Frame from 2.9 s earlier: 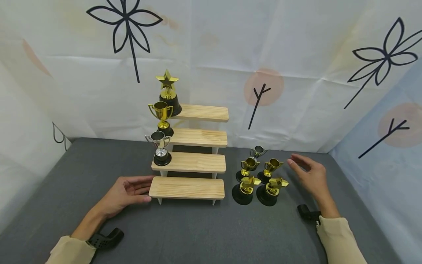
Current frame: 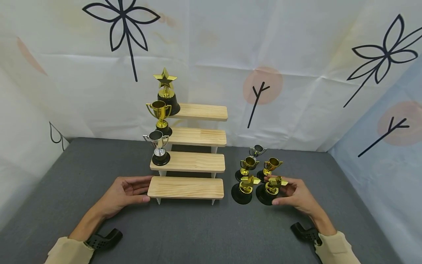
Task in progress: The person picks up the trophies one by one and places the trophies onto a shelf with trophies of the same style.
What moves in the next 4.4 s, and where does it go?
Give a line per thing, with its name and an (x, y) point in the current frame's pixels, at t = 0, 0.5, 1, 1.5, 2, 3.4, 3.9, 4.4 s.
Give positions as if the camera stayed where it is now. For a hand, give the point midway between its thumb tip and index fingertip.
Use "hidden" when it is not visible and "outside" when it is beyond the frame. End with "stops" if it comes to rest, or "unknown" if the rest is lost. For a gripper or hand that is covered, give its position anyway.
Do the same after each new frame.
gold star trophy with black base: (271, 190) (271, 190) (271, 190) (271, 190) (272, 190) (277, 185) (280, 180) (286, 170)
right hand: (271, 191) (270, 192) (270, 192) (269, 192) (268, 192) (274, 187) (276, 182) (281, 172)

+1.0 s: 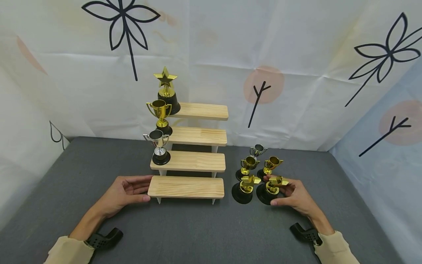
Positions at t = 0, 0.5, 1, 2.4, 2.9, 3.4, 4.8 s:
gold star trophy with black base: (272, 189) (271, 189) (272, 189) (278, 185) (281, 179) (287, 170) (280, 122)
right hand: (270, 191) (270, 191) (269, 192) (274, 186) (277, 182) (282, 172) (275, 126)

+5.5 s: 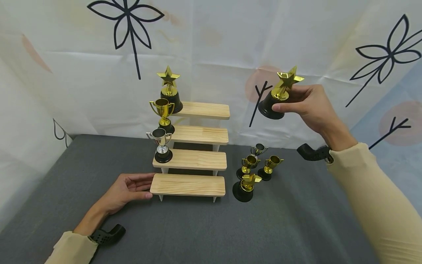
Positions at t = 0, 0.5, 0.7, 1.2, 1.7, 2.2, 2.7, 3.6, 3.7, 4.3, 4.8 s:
gold star trophy with black base: (279, 95) (267, 82) (259, 78) (240, 84) (226, 88) (217, 93) (212, 95) (205, 95) (205, 95) (199, 94) (196, 93)
right hand: (273, 101) (261, 87) (253, 84) (235, 90) (221, 95) (211, 98) (207, 100) (201, 100) (199, 100) (193, 99) (191, 98)

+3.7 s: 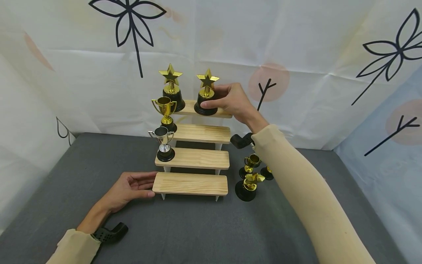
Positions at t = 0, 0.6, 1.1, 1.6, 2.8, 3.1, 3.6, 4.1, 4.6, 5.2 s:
gold star trophy with black base: (207, 93) (201, 92) (199, 91) stops
right hand: (202, 98) (196, 98) (193, 97) (192, 97) (192, 96) (195, 94) (202, 92) (212, 91) (226, 95) (241, 111)

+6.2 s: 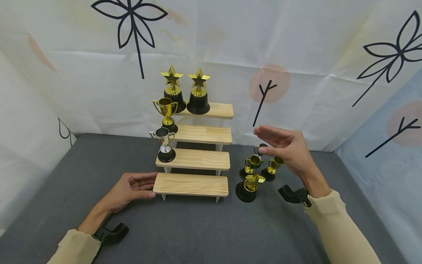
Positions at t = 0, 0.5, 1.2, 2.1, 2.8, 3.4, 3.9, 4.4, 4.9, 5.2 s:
right hand: (260, 140) (263, 151) (267, 166) (268, 178) (264, 184) (262, 187) (261, 188) unknown

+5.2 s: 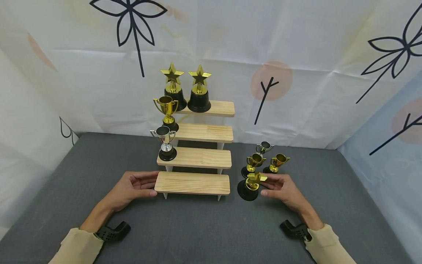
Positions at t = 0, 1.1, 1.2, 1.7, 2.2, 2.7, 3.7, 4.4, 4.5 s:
gold star trophy with black base: (252, 186) (249, 185) (249, 185) (250, 186) (249, 187) (250, 185) (260, 178) (269, 173) (270, 173)
right hand: (259, 185) (248, 188) (247, 187) (246, 188) (245, 191) (246, 189) (255, 182) (263, 175) (264, 175)

